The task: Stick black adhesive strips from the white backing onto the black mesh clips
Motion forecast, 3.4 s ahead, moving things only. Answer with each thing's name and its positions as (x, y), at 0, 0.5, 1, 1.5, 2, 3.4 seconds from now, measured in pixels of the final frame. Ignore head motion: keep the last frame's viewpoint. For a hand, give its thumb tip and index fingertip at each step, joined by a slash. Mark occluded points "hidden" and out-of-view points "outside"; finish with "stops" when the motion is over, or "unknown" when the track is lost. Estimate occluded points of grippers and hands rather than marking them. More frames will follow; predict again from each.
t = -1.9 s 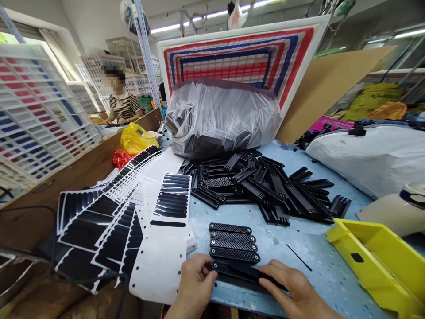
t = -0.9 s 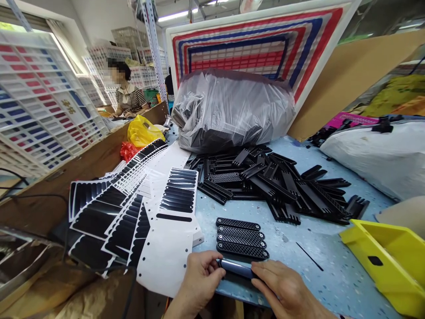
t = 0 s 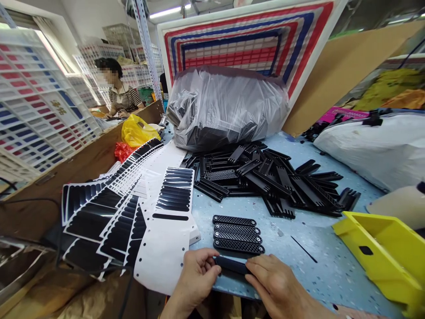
left hand: (221, 269)/(224, 259) (222, 257)/(222, 259) (223, 255)/(219, 265) (221, 255)/(218, 265) (221, 254)/(217, 265) (225, 270)/(226, 262)
right hand: (254, 270)/(243, 275) (254, 271)/(245, 279) (248, 270)/(240, 272) (248, 273)/(239, 271) (251, 275)/(239, 270) (263, 266)/(266, 276)

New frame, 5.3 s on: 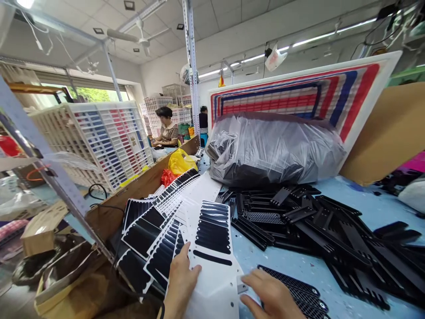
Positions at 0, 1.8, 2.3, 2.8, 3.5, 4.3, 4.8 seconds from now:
black adhesive strip: (212, 258) outside outside outside outside outside outside
left hand: (197, 266)/(190, 243) (246, 284)/(246, 297) outside/(272, 307) outside/(279, 307) (262, 318)/(261, 310) outside outside/(266, 313)
right hand: (238, 287)/(232, 284) outside outside outside outside outside outside

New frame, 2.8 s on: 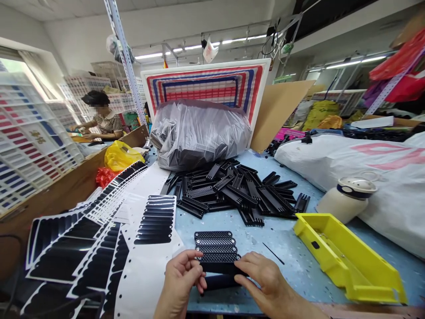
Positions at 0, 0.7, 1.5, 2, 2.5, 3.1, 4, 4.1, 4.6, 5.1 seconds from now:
black adhesive strip: (221, 268) (233, 253) (224, 263) (217, 264) (215, 264) stops
black mesh clip: (218, 258) (218, 258) (218, 258) (214, 265) (213, 267) (212, 267) (212, 268) stops
left hand: (206, 263)/(202, 255) (197, 269)/(197, 263) (197, 298)/(204, 284) (195, 271)/(199, 264) (197, 270)/(201, 261) (197, 269)/(200, 262) (200, 258)/(198, 264) (200, 258)/(197, 264) stops
right hand: (236, 272)/(230, 273) (241, 259)/(237, 262) (236, 264)/(231, 267) (233, 264)/(229, 268) (230, 263)/(229, 269) (231, 266)/(230, 273) (230, 265)/(230, 274) (230, 265)/(230, 275) (229, 267)/(227, 272) (230, 267)/(225, 272)

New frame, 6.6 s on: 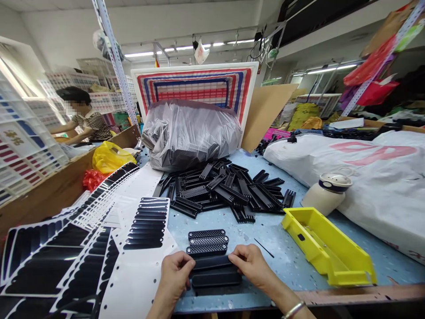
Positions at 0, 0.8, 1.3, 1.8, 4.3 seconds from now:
black adhesive strip: (142, 245) (142, 245) (142, 245) (142, 245) (218, 279)
white backing sheet with black strips: (137, 263) (137, 263) (126, 262) (139, 267) (146, 262)
left hand: (195, 260)/(194, 268) (194, 254)/(192, 266) (169, 253)/(169, 264) (120, 262)/(120, 251) (202, 265)/(201, 281)
right hand: (226, 255)/(235, 266) (220, 252)/(234, 266) (232, 248)/(240, 263) (165, 263)/(164, 262) unknown

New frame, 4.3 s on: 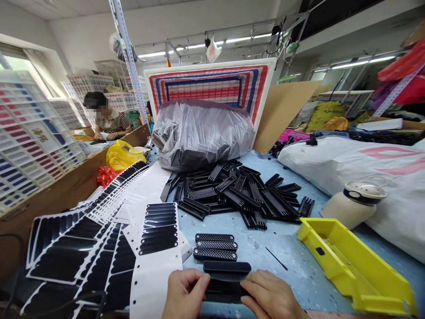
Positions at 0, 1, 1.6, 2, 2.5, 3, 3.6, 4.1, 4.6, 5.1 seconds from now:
black adhesive strip: (226, 287) (235, 256) (226, 250) (222, 253) (217, 255) stops
left hand: (209, 271)/(208, 287) (196, 267)/(199, 263) (202, 256)/(205, 255) (202, 257)/(205, 251) (201, 257)/(205, 250) (202, 256)/(205, 251) (198, 250)/(205, 252) (200, 252)/(204, 252) (200, 246)/(202, 258) (201, 246)/(202, 258)

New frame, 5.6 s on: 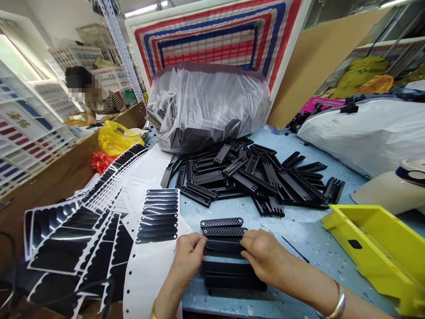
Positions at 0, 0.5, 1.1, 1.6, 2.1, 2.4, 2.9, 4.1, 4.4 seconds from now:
black adhesive strip: (224, 246) (225, 246) (229, 243) (232, 250) (230, 253) (228, 253) (227, 246) (223, 245) (224, 246)
left hand: (207, 239)/(210, 247) (210, 248)/(210, 246) (210, 249)/(212, 245) (214, 243)/(208, 248) (215, 245)/(208, 253) (213, 244)/(207, 251) (205, 236)/(203, 246) (208, 250)/(212, 241) (209, 250)/(212, 241)
right hand: (246, 249)/(245, 259) (246, 249)/(244, 257) (248, 248)/(245, 253) (251, 253)/(241, 250) (240, 254)/(232, 255) (239, 251)/(233, 258) (242, 246)/(239, 255) stops

